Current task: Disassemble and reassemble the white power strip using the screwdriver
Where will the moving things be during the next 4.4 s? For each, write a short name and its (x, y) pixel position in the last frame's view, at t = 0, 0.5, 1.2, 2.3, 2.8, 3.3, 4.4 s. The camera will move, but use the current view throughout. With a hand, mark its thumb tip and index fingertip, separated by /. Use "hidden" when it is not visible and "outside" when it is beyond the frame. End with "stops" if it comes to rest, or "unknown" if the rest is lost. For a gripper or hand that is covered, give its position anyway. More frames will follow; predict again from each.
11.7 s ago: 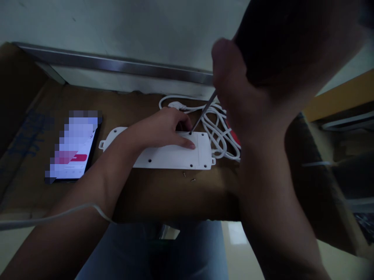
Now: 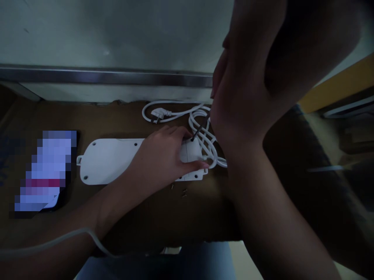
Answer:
black and yellow screwdriver: (283, 43) (262, 48) (284, 43) (290, 41) (299, 36) hidden hidden
left hand: (207, 164)/(190, 141) (207, 163)/(191, 141) (206, 164)/(191, 140) (207, 164)/(191, 140) (206, 165)/(191, 138) (142, 119)/(160, 114) (143, 113)/(145, 133)

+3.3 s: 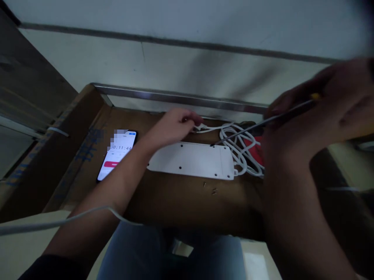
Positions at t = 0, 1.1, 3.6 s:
black and yellow screwdriver: hidden (209, 106) (206, 129)
left hand: (191, 128)/(203, 126) (198, 125)/(195, 139) (210, 152)/(203, 145)

